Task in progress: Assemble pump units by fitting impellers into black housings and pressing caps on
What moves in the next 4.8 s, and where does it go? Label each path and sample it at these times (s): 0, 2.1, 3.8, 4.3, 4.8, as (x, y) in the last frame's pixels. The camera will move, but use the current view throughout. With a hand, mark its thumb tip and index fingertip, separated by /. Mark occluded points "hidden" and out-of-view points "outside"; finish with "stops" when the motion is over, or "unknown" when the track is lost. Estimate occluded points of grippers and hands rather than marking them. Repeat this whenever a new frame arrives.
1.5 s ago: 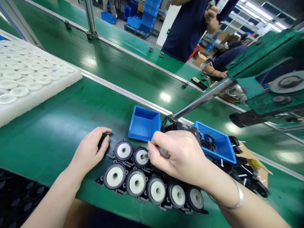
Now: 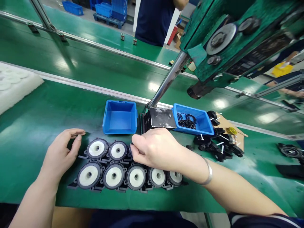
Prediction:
metal pick tool: hidden (211, 176) hidden hidden outside
white round impeller: hidden (190, 183) hidden hidden (210, 220)
left hand: (82, 136)/(84, 132) (171, 202)/(172, 167) unknown
right hand: (136, 145)/(143, 149) (200, 167)/(204, 177) outside outside unknown

